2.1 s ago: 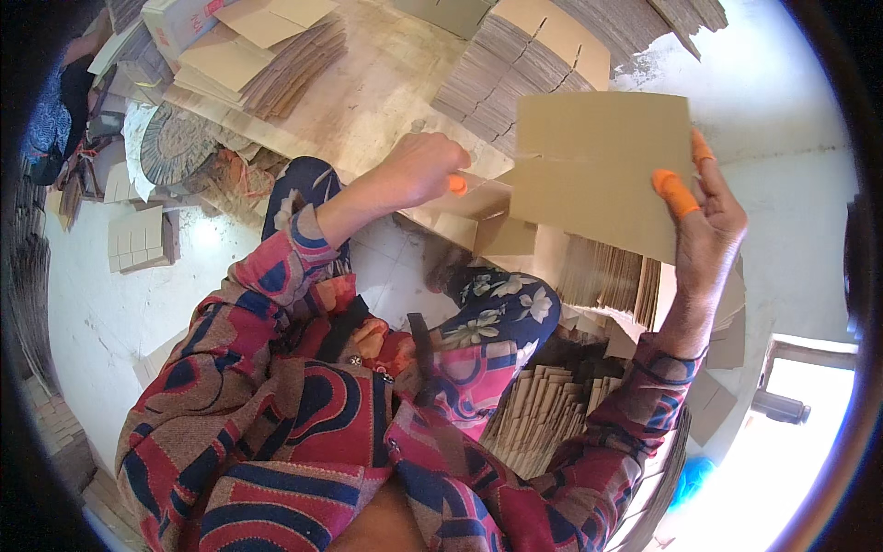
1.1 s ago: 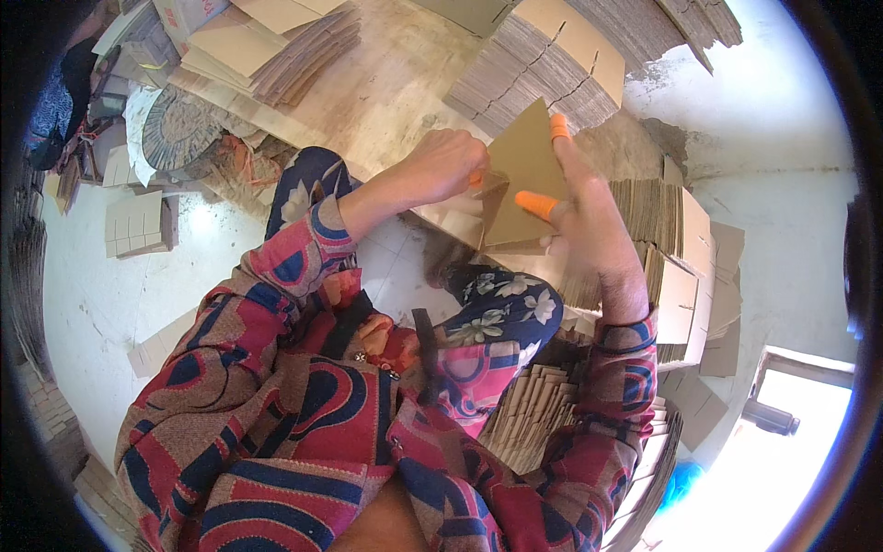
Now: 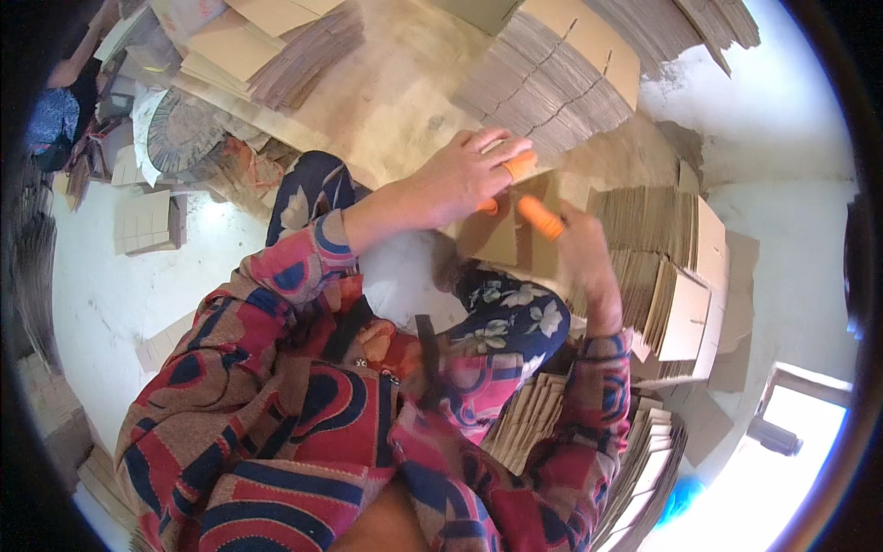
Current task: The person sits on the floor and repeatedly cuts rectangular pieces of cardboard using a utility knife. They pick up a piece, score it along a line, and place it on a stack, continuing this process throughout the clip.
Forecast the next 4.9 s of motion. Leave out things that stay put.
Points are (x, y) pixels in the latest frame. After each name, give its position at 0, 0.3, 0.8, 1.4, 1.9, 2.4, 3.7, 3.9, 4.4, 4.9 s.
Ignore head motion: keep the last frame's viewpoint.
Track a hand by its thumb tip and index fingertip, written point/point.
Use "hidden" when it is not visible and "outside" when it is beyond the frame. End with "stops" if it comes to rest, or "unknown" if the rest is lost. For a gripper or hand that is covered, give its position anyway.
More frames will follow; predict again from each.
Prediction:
interlocked cardboard divider: (524, 214) (485, 221) (327, 36) (259, 13) (273, 16) stops
single-slot cardboard piece: (494, 221) (483, 222) (319, 44) hidden hidden hidden hidden hidden hidden hidden
long two-slot cardboard piece: hidden hidden hidden hidden (595, 37) (595, 37) (626, 157) (509, 192) (489, 194) (485, 189)
single-slot cardboard piece: hidden hidden hidden hidden (709, 240) (707, 217) (705, 262) (697, 239) (615, 194) (561, 182)
left hand: (495, 195)/(514, 175) (495, 207)/(495, 200) (348, 109)/(361, 69) (306, 34)/(290, 39) (453, 115)/(435, 99) (542, 79)/(531, 58) (558, 123)/(572, 121) (504, 167)/(510, 161) (501, 176)/(494, 166) (503, 169)/(499, 163)
right hand: (532, 220)/(555, 200) (508, 239)/(510, 213) (523, 225)/(536, 193) (617, 297)/(628, 282) (685, 249)/(708, 267) (689, 238)/(695, 257) (699, 315)/(734, 310) (709, 300)/(748, 289) (658, 235)/(690, 197) (588, 206)/(613, 165)

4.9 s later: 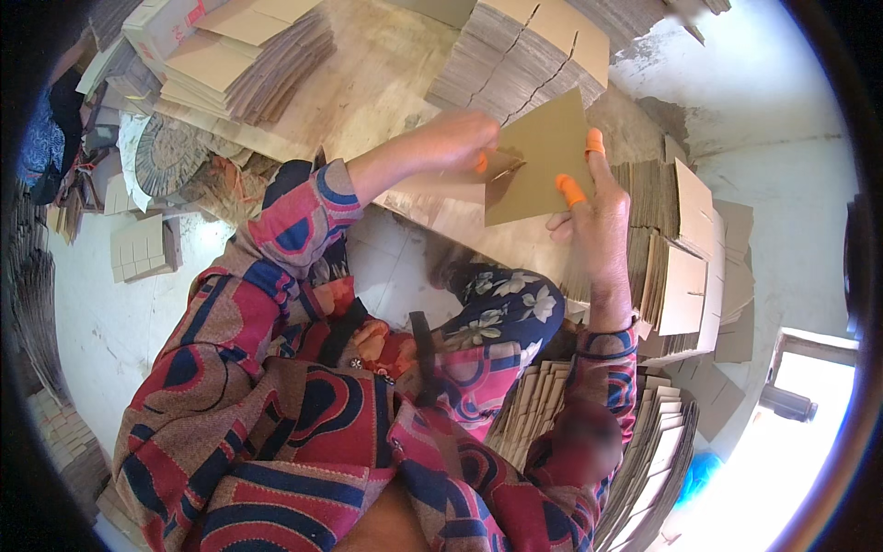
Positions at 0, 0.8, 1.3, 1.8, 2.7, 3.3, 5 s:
long two-slot cardboard piece: (462, 179) (475, 175) (463, 173) (456, 170) (434, 175) (435, 173) outside
single-slot cardboard piece: (535, 163) (504, 188) (498, 186) (499, 187) (491, 220) (489, 223) outside
single-slot cardboard piece: hidden (696, 204) (699, 202) (729, 202) (519, 137) (471, 152) (213, 21)
left hand: (479, 158)/(474, 152) (477, 154)/(471, 148) (473, 162)/(466, 122) (440, 162)/(429, 122) (444, 160)/(441, 154) (447, 157)/(442, 151) (291, 66)/(293, 18)
right hand: (565, 183)/(586, 140) (631, 184)/(675, 169) (682, 217)/(687, 229) (723, 227)/(734, 221) (581, 168)/(603, 115) (517, 184)/(511, 125) (493, 284)/(516, 269)

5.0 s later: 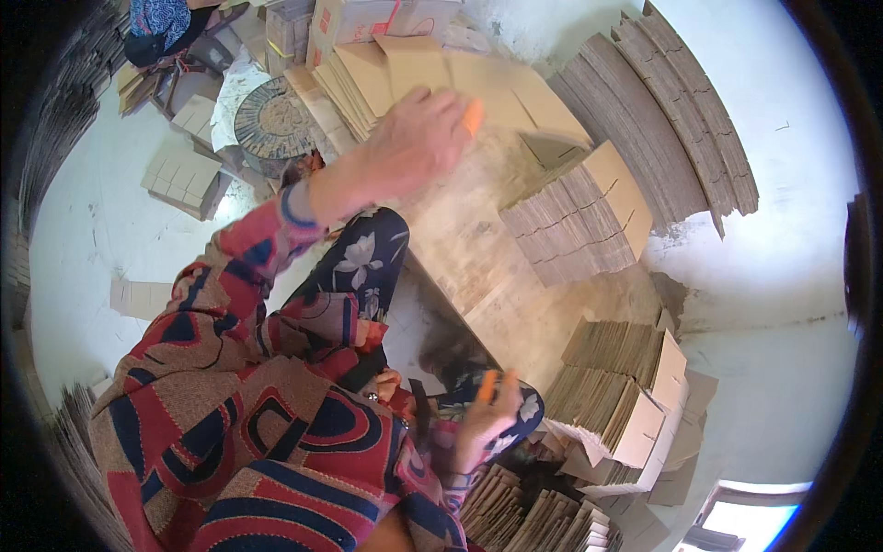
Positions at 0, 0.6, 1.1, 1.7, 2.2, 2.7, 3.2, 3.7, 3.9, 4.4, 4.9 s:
long two-slot cardboard piece: (490, 97) (398, 73) stops
long two-slot cardboard piece: (621, 193) (621, 193) (621, 193) (621, 193) (621, 193) (611, 195) (616, 209) (537, 304) (521, 298) (515, 291) (521, 295)
single-slot cardboard piece: (669, 370) (669, 370) (670, 373) (693, 368) (654, 320) (639, 316) (659, 351) (663, 345) (630, 331) (588, 304) (545, 305)
left hand: (454, 146)/(479, 115) (427, 251)/(433, 226) (406, 288)/(402, 282) (410, 291)/(406, 285) (588, 222)/(594, 200) (588, 208)/(587, 205) (605, 236)/(621, 230) (521, 287)/(523, 285) (518, 278)/(516, 279) stops
right hand: (497, 376)/(519, 370) (571, 404)/(587, 399) (643, 379)/(650, 371) (678, 370)/(697, 360) (632, 376)/(665, 373) (612, 374)/(645, 376) (633, 402)/(642, 408) (664, 401)/(692, 394) (645, 371)/(678, 357) (600, 323)/(621, 302) (602, 326)/(640, 320)

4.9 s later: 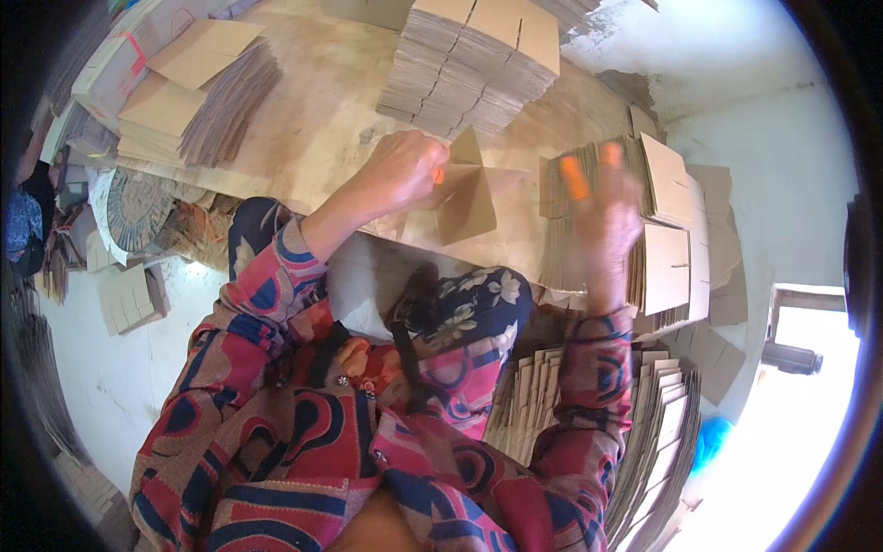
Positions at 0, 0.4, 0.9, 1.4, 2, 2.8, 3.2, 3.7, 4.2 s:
long two-slot cardboard piece: (441, 190) (450, 187) (427, 191) (408, 191) (403, 192) (438, 204) (419, 226) (174, 46) (179, 76)
single-slot cardboard piece: (466, 193) (469, 198) (465, 195) (463, 227) (462, 228) (462, 196) (445, 235) (209, 12) hidden
single-slot cardboard piece: (666, 179) (666, 174) (688, 122) (495, 139) (415, 163) (405, 214) (388, 228) (119, 90) hidden
left hand: (435, 169)/(429, 171) (435, 170)/(427, 170) (409, 186)/(399, 141) (397, 177)/(395, 171) (401, 177)/(399, 169) (417, 179)/(446, 139) (414, 205)/(413, 195) (190, 96)/(186, 57) (213, 99)/(213, 90)
right hand: (567, 174)/(612, 147) (638, 189)/(649, 198) (700, 166)/(729, 145) (572, 154)/(601, 98) (479, 176)/(488, 110) (450, 207)/(478, 191) (466, 216)/(462, 207) (475, 232)/(469, 205) (606, 261)/(612, 240)

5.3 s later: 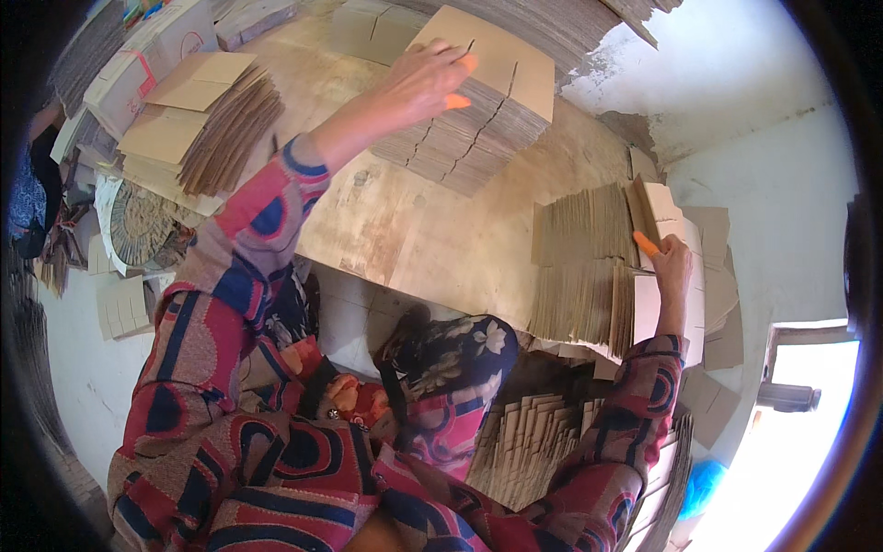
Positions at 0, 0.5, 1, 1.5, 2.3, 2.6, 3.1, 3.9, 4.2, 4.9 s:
long two-slot cardboard piece: (490, 58) (482, 61) (494, 30) (453, 243) (417, 240) (407, 242) (418, 239) (413, 239) (386, 237) (378, 240)
single-slot cardboard piece: (662, 214) (710, 205) (660, 225) (648, 235) (525, 212) (469, 222) (447, 242) (442, 240) (440, 251) (429, 276)
single-slot cardboard piece: hidden hidden hidden hidden hidden (649, 230) (649, 230) (682, 165) (543, 179) (437, 205)
left hand: (465, 98)/(468, 66) (460, 90)/(459, 81) (476, 48)/(471, 38) (414, 231)/(422, 223) (405, 220)/(410, 217) (411, 222)/(408, 222) (412, 219)/(407, 219) (405, 222)/(399, 197) (372, 230)/(369, 203) (367, 222)/(367, 218)
right hand: (649, 240)/(664, 255) (700, 248)/(744, 236) (659, 288)/(728, 276) (655, 288)/(703, 260) (561, 241)/(602, 169) (498, 242)/(518, 174) (526, 231)/(563, 194) (694, 215)/(718, 198) (627, 213)/(662, 164) (520, 204)/(529, 146)

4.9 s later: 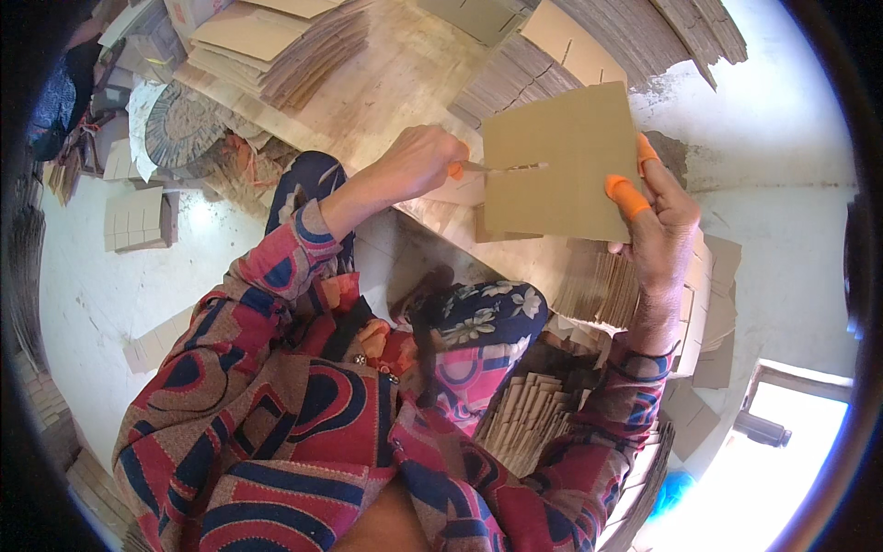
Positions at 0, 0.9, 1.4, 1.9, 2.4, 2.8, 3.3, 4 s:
long two-slot cardboard piece: (462, 186) (457, 177) (506, 199) (500, 223) (471, 223) outside (274, 6) (281, 5)
single-slot cardboard piece: (497, 232) (510, 232) (529, 211) (512, 239) (493, 225) outside hidden hidden
single-slot cardboard piece: (559, 166) (506, 164) (483, 200) (484, 216) (454, 219) (242, 4) hidden hidden
left hand: (448, 169)/(449, 165) (460, 170)/(454, 161) (469, 193)/(482, 162) (480, 185)/(516, 167) (469, 209)/(471, 197) (317, 34)/(326, 0) (326, 44)/(315, 40) (355, 196)/(344, 172)
right hand: (616, 185)/(628, 142) (545, 172)/(553, 136) (548, 185)/(583, 167) (513, 223)/(526, 219) (516, 229)/(526, 224) (513, 287)/(533, 274) (455, 314)/(459, 312) (607, 311)/(622, 303)

